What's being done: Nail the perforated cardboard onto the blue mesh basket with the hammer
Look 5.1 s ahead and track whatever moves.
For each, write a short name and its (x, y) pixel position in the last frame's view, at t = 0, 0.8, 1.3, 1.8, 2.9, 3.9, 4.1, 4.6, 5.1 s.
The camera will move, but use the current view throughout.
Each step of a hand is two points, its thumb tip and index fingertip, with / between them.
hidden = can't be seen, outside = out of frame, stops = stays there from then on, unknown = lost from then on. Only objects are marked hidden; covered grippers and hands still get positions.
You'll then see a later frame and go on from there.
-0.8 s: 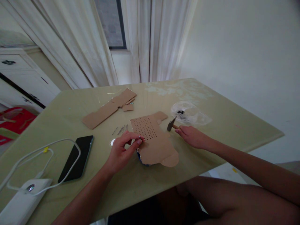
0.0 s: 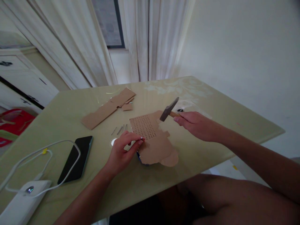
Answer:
small hammer with wooden handle: (173, 114) (147, 133) (149, 128) (148, 130) (147, 133) (148, 133) (148, 136) (158, 122) (174, 123)
left hand: (141, 140)/(143, 141) (140, 140)/(143, 142) (140, 141)/(143, 142) (140, 140)/(143, 143) (140, 142)/(143, 142) (144, 148)/(145, 136) (144, 148)/(145, 136) (144, 148)/(144, 133) (122, 127)/(122, 129)
right hand: (173, 118)/(179, 127) (152, 138)/(163, 145) (152, 134)/(163, 141) (151, 136)/(162, 142) (152, 138)/(163, 144) (153, 139)/(162, 144) (153, 142)/(162, 144) (160, 125)/(167, 133) (176, 125)/(183, 133)

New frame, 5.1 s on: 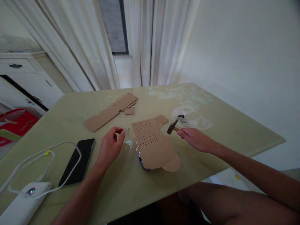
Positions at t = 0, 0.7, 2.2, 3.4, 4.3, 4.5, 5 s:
small hammer with wooden handle: (176, 129) (176, 135) stops
thin steel nail: (117, 134) (117, 134) (143, 132) (145, 141) stops
left hand: (125, 131)/(124, 133) (115, 134)/(116, 134) (142, 133)/(143, 133) (144, 141)/(145, 142) (145, 142)/(146, 142) stops
right hand: (178, 131)/(184, 139) (177, 138)/(181, 145) stops

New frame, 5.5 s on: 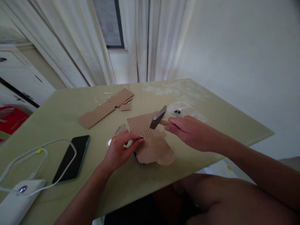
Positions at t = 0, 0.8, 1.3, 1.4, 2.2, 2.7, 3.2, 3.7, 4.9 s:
small hammer with wooden handle: (162, 122) (149, 130) (150, 125) (148, 132) (150, 127) (149, 127) (148, 135) (148, 133) (170, 130)
left hand: (140, 139)/(143, 140) (141, 140)/(142, 142) (141, 140)/(143, 140) (141, 140)/(143, 141) (142, 140)/(143, 141) (142, 141)/(143, 141) (145, 144)/(145, 139) (145, 147)/(145, 138) (115, 130)/(114, 131)
right hand: (165, 125)/(175, 133) (152, 135)/(164, 143) (151, 132)/(162, 140) (151, 137)/(163, 143) (152, 132)/(162, 139) (151, 134)/(162, 140) (152, 139)/(162, 145) (151, 138)/(160, 143) (171, 133)/(175, 141)

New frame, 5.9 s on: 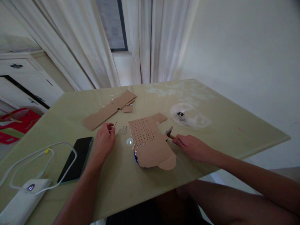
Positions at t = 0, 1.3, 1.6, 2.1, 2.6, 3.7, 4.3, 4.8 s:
small hammer with wooden handle: (172, 136) (173, 136) (173, 137) (173, 137) (173, 137) (173, 137) (173, 137) (163, 125)
thin steel nail: (114, 126) (143, 137) (143, 138) (144, 139) stops
left hand: (113, 128)/(114, 126) (143, 139)/(142, 139) (144, 140)/(144, 140) stops
right hand: (173, 139)/(177, 146) (175, 140)/(179, 146) (175, 140)/(179, 146) (175, 140)/(179, 146) (175, 140)/(179, 146) (175, 140)/(179, 146) (175, 139)/(179, 146) (167, 128)/(174, 137)

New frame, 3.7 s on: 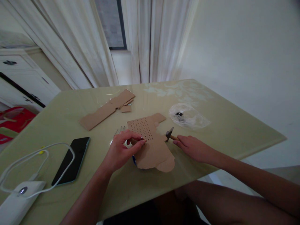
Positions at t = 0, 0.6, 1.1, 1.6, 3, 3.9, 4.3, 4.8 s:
small hammer with wooden handle: (172, 137) (172, 137) (162, 125) (151, 124) (150, 131) (154, 132) (153, 134) (151, 138)
left hand: (143, 141)/(143, 141) (143, 141)/(143, 141) (143, 142)/(143, 142) (144, 142)/(143, 143) (144, 143)/(143, 145) (146, 145)/(145, 142) (148, 150)/(148, 140) (148, 149)/(149, 138)
right hand: (174, 140)/(178, 147) (174, 140)/(178, 146) (166, 129)/(173, 138) (155, 130)/(164, 140) (155, 136)/(164, 145) (156, 139)/(165, 146) (157, 139)/(165, 147) (156, 142)/(165, 149)

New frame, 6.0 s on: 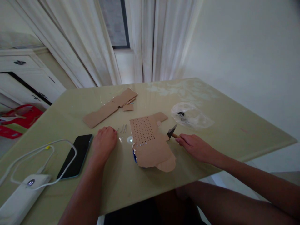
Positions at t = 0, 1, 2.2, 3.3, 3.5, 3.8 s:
thin steel nail: (116, 131) (145, 136) stops
left hand: (114, 131)/(114, 134) (145, 138)/(146, 137) (147, 139)/(149, 139) stops

